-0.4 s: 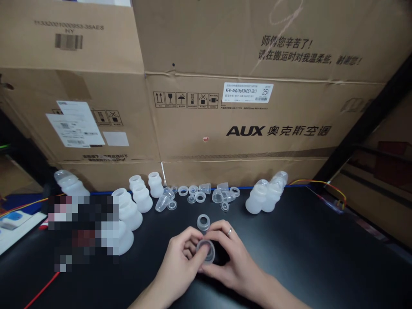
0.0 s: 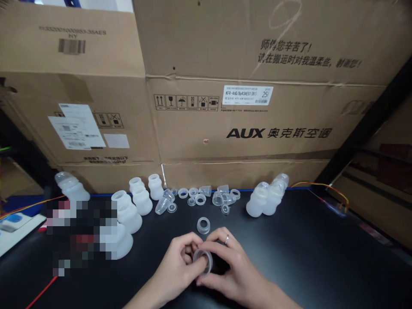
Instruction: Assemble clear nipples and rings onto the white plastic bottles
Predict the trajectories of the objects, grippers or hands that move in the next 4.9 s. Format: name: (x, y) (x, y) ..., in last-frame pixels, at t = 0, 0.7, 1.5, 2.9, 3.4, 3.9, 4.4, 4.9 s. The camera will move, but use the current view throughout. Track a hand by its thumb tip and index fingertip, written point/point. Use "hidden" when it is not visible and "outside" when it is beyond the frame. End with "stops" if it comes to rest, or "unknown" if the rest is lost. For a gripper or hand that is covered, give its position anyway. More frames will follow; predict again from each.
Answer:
clear ring with nipple: (203, 261) (204, 253) (205, 257) (205, 241) (204, 246) (204, 245) (209, 239) (218, 224)
white plastic bottle: (129, 215) (129, 215) (129, 215) (129, 215) (148, 224) (168, 233) (188, 243) (193, 240)
left hand: (212, 260)/(206, 257) (211, 249)/(203, 247) (212, 255)/(199, 247) (155, 225)/(171, 208) (154, 223)/(166, 209) (177, 224)/(184, 213) (188, 253)/(194, 215) (191, 240)/(196, 223)
right hand: (199, 283)/(197, 250) (204, 267)/(197, 243) (209, 277)/(204, 240) (213, 247)/(209, 238) (211, 252)/(207, 245) (211, 254)/(205, 245) (215, 244)/(210, 236) (225, 228)/(223, 221)

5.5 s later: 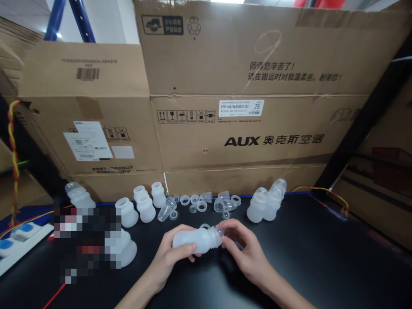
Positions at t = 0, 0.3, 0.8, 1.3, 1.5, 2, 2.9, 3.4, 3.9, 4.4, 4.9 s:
clear ring with nipple: (216, 237) (216, 235) (221, 248) (221, 248) (221, 247) (234, 260) (197, 215) (200, 226) (209, 224) (209, 223) (213, 242)
white plastic bottle: (193, 241) (193, 240) (198, 247) (197, 247) (200, 253) (212, 275) (196, 231) (201, 239) (192, 232) (191, 230) (194, 247)
clear bottle cap: (227, 205) (227, 205) (227, 205) (227, 205) (227, 205) (227, 205) (226, 207) (226, 207) (226, 213) (230, 213) (221, 241)
left hand: (200, 246)/(199, 236) (196, 238)/(197, 236) (202, 253)/(200, 241) (202, 254)/(201, 243) (206, 269)/(201, 246) (222, 294)/(226, 290) (201, 238)/(198, 224) (203, 246)/(203, 228) (199, 240)/(197, 222) (199, 238)/(193, 221) (199, 251)/(202, 247)
right hand: (224, 236)/(220, 231) (228, 238)/(224, 236) (223, 239)/(228, 254) (224, 246)/(229, 256) (221, 236)/(233, 258) (222, 259)/(229, 259) (224, 222)/(219, 205) (224, 219)/(221, 207) (235, 220)/(228, 207) (239, 219)/(231, 208) (230, 248)/(214, 235)

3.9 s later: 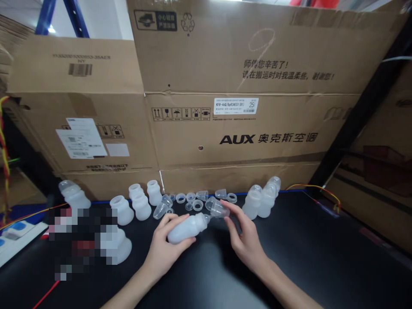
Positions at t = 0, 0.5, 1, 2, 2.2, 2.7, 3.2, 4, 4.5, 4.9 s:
clear ring with nipple: (202, 221) (202, 220) (205, 239) (222, 229) (232, 221) (238, 213) (256, 209) (263, 207) stops
white plastic bottle: (185, 229) (184, 227) (186, 244) (205, 246) (217, 234) (233, 230) (251, 223) (258, 219) stops
clear screw ring: (195, 223) (195, 223) (195, 223) (195, 223) (195, 223) (195, 223) (193, 238) (188, 218) (178, 215) (187, 230)
clear silicone nipple: (220, 213) (220, 213) (220, 213) (220, 213) (220, 213) (220, 213) (220, 213) (220, 213) (218, 217) (210, 227)
clear bottle cap: (219, 210) (223, 210) (212, 238) (229, 222) (239, 214) (240, 208) (258, 204) (265, 201) stops
left hand: (192, 237)/(190, 219) (191, 235)/(186, 219) (191, 248)/(195, 243) (197, 268)/(198, 236) (197, 264)/(203, 239) (195, 264)/(204, 240) (195, 261)/(205, 250) (184, 238)/(189, 232) (183, 231)/(183, 209) (186, 236)/(187, 240)
right hand: (228, 217)/(221, 204) (231, 216)/(224, 206) (221, 244)/(205, 232) (224, 223)/(219, 224) (236, 215)/(233, 209) (239, 211)/(240, 202) (254, 206)/(253, 199) (219, 232)/(213, 215) (221, 229)/(217, 219) (218, 228)/(213, 231)

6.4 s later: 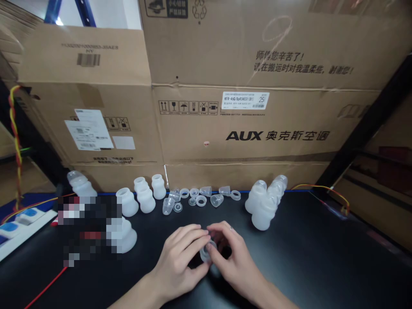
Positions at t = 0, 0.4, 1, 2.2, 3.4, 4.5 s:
clear screw ring: (207, 251) (208, 270) hidden (208, 251) (206, 235) (204, 237)
clear silicone nipple: (210, 249) hidden hidden (211, 251) (208, 234) (209, 231)
left hand: (206, 253)/(212, 240) (208, 271)/(214, 255) (218, 276)/(229, 267) (210, 257)/(212, 242) (205, 244)/(207, 227) (140, 199)/(132, 211)
right hand: (210, 246)/(207, 232) (207, 260)/(205, 249) (211, 259)/(203, 252) (206, 245)/(213, 235) (208, 239)/(203, 229) (206, 241)/(208, 223)

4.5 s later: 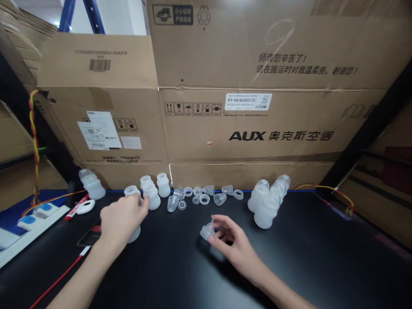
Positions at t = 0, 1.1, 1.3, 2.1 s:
white plastic bottle: (132, 230) (195, 241) (193, 242) (193, 245)
clear screw ring: (207, 233) (209, 239) (208, 239) (214, 242)
clear silicone nipple: (212, 227) (215, 236) (215, 238) (222, 238)
left hand: (147, 196)/(139, 207) (198, 250)/(195, 234) (201, 256)/(199, 240) (202, 255)/(203, 256)
right hand: (210, 237)/(211, 220) (213, 248)/(207, 233) (218, 246)/(208, 238) (215, 254)/(209, 238)

